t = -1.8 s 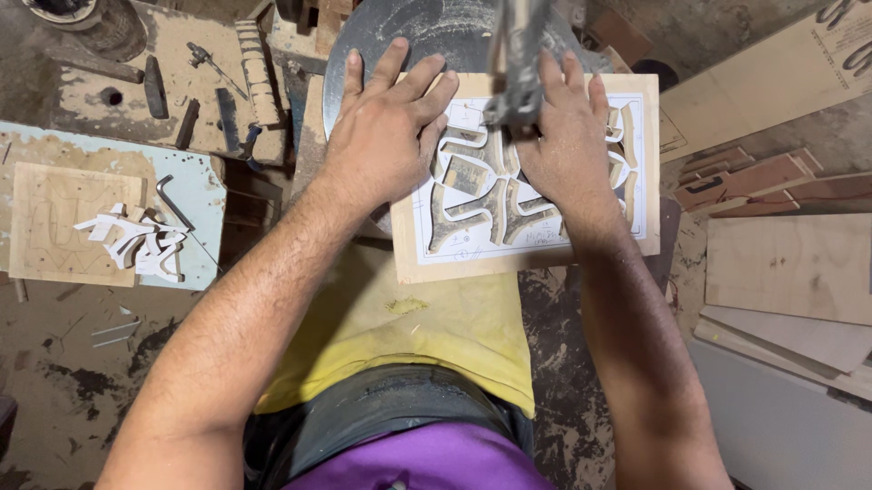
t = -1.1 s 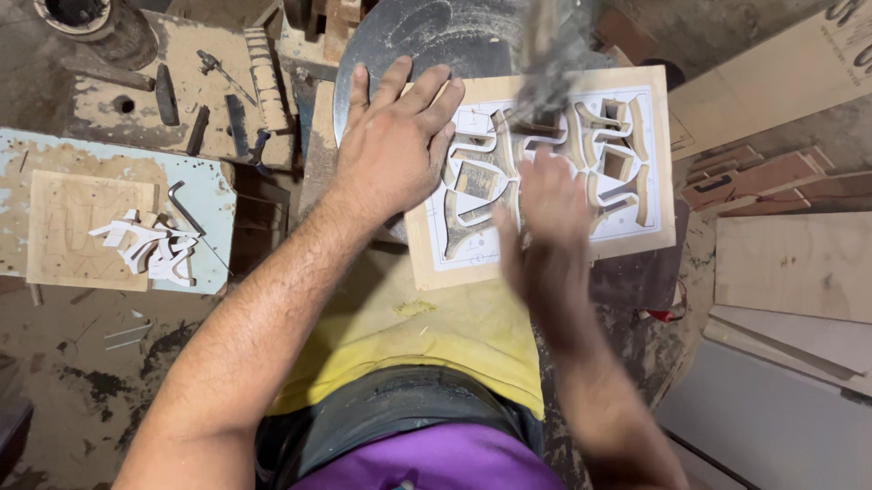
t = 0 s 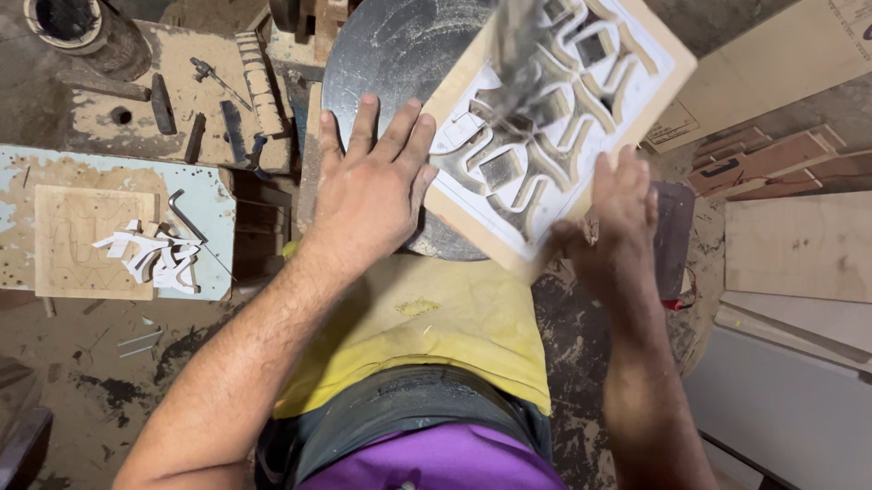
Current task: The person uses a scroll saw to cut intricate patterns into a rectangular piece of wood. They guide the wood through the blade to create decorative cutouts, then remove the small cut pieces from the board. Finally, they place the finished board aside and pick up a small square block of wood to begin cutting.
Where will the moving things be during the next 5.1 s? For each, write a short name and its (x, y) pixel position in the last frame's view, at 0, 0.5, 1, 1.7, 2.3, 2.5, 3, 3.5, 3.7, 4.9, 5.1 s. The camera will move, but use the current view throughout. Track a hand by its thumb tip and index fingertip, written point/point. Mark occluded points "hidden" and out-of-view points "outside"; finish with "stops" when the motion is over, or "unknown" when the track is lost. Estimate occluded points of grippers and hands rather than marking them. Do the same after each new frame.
rectangular wooden board with paper pattern and cutouts: (548, 122) (509, 86) (512, 86) (513, 80) (512, 78) (511, 81) (511, 76) (512, 71) stops
left hand: (430, 170)/(425, 118) (453, 219)/(441, 167) (438, 160)/(429, 106) (438, 159)/(428, 105) (437, 157)/(429, 102) (438, 156)/(430, 101) (438, 153)/(430, 99) (439, 147)/(430, 93) (440, 146)/(432, 91) stops
right hand: (555, 218)/(604, 155) (591, 126)/(601, 93) (584, 119)/(598, 86) (586, 112)/(597, 80) (586, 112)/(599, 79) (587, 111)/(599, 78) (587, 108)/(599, 75) (590, 102)/(602, 68) (590, 101)/(598, 65) (580, 118)/(614, 82) (496, 212)/(535, 172)

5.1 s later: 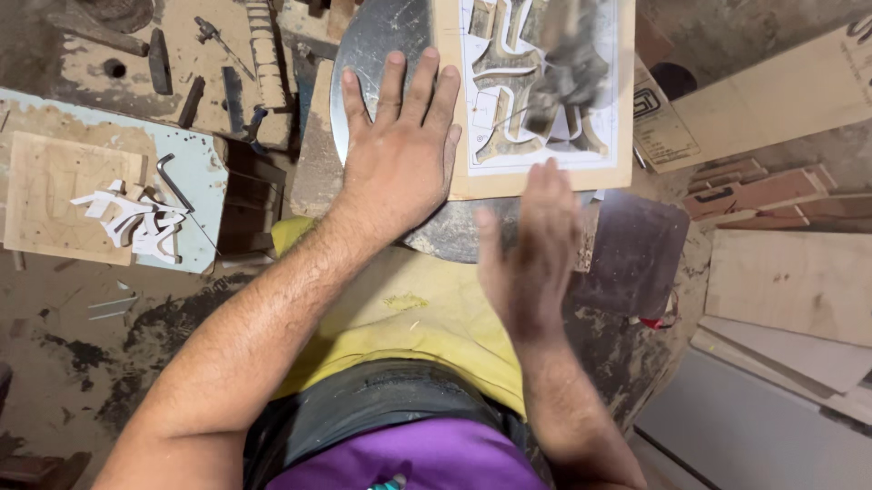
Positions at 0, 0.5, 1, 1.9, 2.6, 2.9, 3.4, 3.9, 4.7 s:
rectangular wooden board with paper pattern and cutouts: (533, 57) (505, 53) (388, 58) (383, 69) (375, 75) (376, 67) (372, 71) (372, 65) (369, 61)
left hand: (452, 132)/(446, 71) (458, 152)/(430, 88) (467, 232)/(437, 175) (450, 189)/(454, 125) (451, 185)/(455, 125) (445, 187)/(451, 129) (424, 176)/(448, 129) (429, 175)/(448, 124) (439, 176)/(448, 121)
right hand: (495, 206)/(539, 170) (488, 199)/(537, 150) (524, 125)/(534, 93) (528, 130)/(545, 101) (521, 128)/(523, 100) (524, 136)/(534, 101) (528, 140)/(543, 92) (522, 130)/(535, 93) (528, 129)/(543, 89)

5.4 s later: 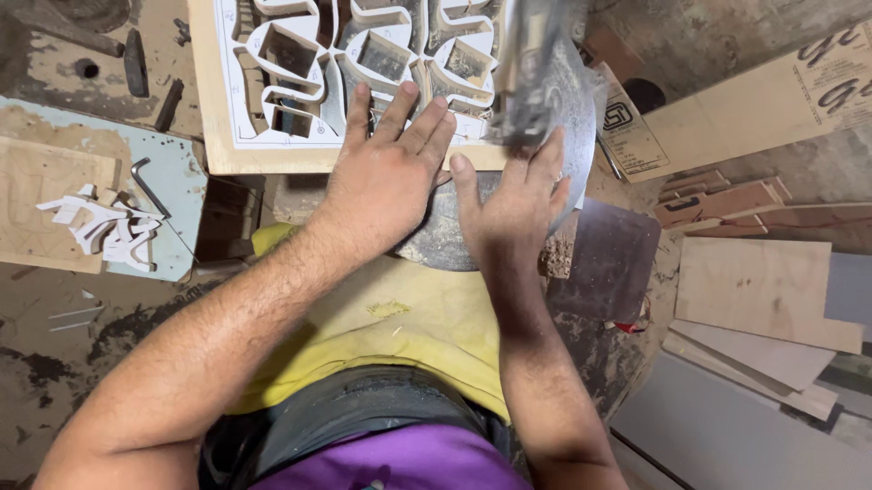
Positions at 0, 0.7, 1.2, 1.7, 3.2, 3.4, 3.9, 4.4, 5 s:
rectangular wooden board with paper pattern and cutouts: (373, 57) (368, 89) (369, 175) (394, 217) (385, 204) stops
left hand: (436, 167)/(442, 115) outside (262, 197)/(240, 203) (372, 186)/(344, 142) (448, 143)/(437, 52) stops
right hand: (455, 163)/(532, 128) (458, 165)/(530, 123) (488, 169)/(526, 93) (498, 143)/(493, 103) (486, 140)/(483, 122) (484, 138)/(484, 115) (475, 140)/(482, 110) (485, 139)/(483, 123) (488, 136)/(491, 95)

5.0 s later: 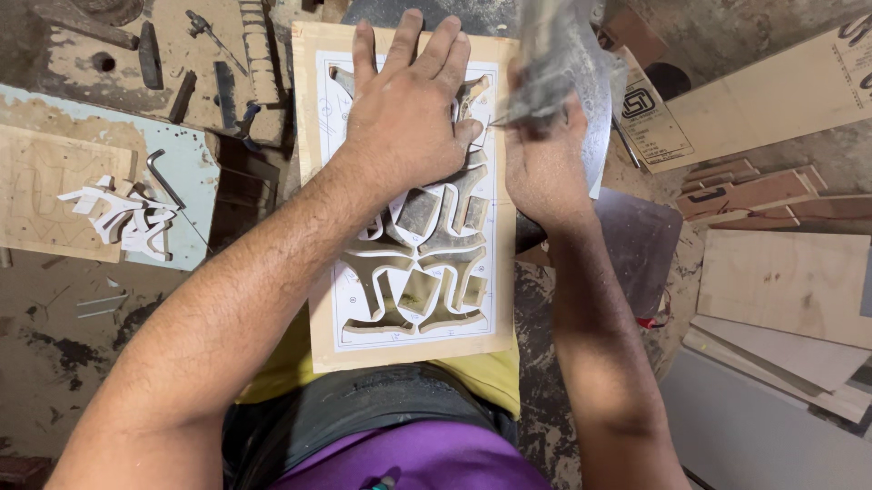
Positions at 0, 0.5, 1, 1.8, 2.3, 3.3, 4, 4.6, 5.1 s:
rectangular wooden board with paper pattern and cutouts: (409, 195) (409, 194) (408, 196) (400, 199) (396, 196) (390, 200) (395, 200) stops
left hand: (469, 127)/(455, 38) (470, 128)/(456, 37) (467, 127)/(459, 33) (457, 123)/(447, 30) (443, 106)/(450, 31) (294, 140)/(300, 135) (296, 143)/(302, 137) (305, 142)/(309, 135) (412, 129)/(392, 94)
right hand: (509, 124)/(512, 82) (512, 122)/(519, 80) (575, 153)/(599, 136) (520, 287)/(479, 273) (479, 302)/(460, 287) (474, 304)/(457, 281) (484, 309)/(459, 285) (484, 294)/(477, 271) outside

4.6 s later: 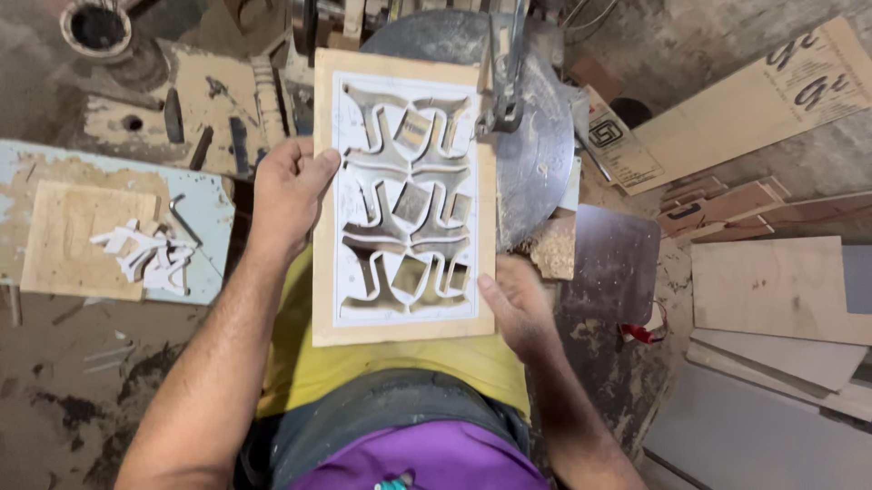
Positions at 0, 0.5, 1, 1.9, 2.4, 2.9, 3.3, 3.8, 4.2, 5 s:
rectangular wooden board with paper pattern and cutouts: (405, 197) (409, 193) (406, 183) (406, 181) (404, 188) (409, 189) (413, 184) (279, 202) (302, 217) (332, 231)
small square paper-topped wood cutout: hidden hidden hidden hidden hidden hidden hidden (453, 118) (445, 129) (407, 149)
metal scroll saw upper arm: (507, 68) (509, 57) (512, 30) (519, 22) stops
left hand: (330, 153)/(332, 149) (417, 133)/(400, 106) (476, 137)/(466, 121) (469, 129)/(461, 120) (338, 176)/(300, 143) (353, 264)/(365, 236) (354, 270)/(366, 232) (205, 307)/(225, 266) (234, 306)/(249, 273) (264, 315)/(281, 282)
right hand: (486, 275)/(478, 260) (528, 5)/(529, 5) (503, 187)/(511, 157) (487, 75)/(518, 55) (740, 63)/(623, 5) (472, 133)/(489, 121) (482, 137)/(501, 115) (496, 188)/(503, 168) (441, 144)/(457, 105) (430, 182)/(439, 139)

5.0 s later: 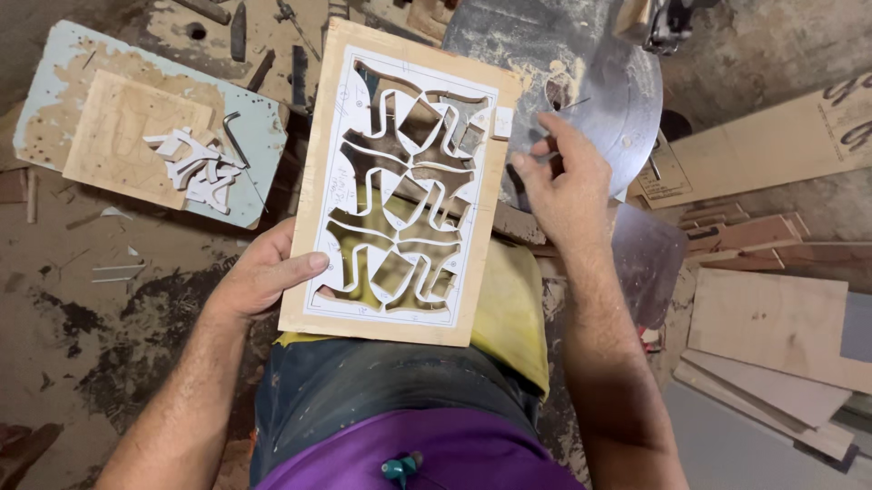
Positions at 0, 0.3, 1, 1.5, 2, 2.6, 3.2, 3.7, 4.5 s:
rectangular wooden board with paper pattern and cutouts: (399, 191) (400, 189) (389, 188) (402, 147) (410, 135) (415, 135) (413, 135) (411, 131) (401, 140)
small square paper-topped wood cutout: (501, 122) (500, 121) (451, 65) (480, 40) (479, 41) (484, 38) (482, 36) (480, 32) (493, 49)
small square paper-topped wood cutout: (169, 146) (169, 146) (169, 146) (169, 146) (154, 140) (137, 134) (137, 159) stops
bunch of curved paper-topped wood cutouts: (198, 157) (198, 157) (198, 157) (198, 157) (198, 157) (198, 157) (198, 157) (189, 144) (264, 33)
left hand: (322, 259)/(337, 231) (324, 259)/(339, 228) (321, 257)/(338, 223) (198, 200)/(197, 200) (221, 166)/(167, 118) (163, 144)/(128, 130) (208, 183)/(178, 155) (212, 168)/(192, 146) (276, 81)/(263, 42)
right hand: (517, 160)/(538, 119) (493, 142)/(522, 109) (497, 86)/(494, 72) (518, 96)/(510, 68) (509, 89)/(504, 62) (509, 83)/(505, 62) (504, 80)/(503, 60) (507, 78)/(501, 57) (522, 100)/(524, 77)

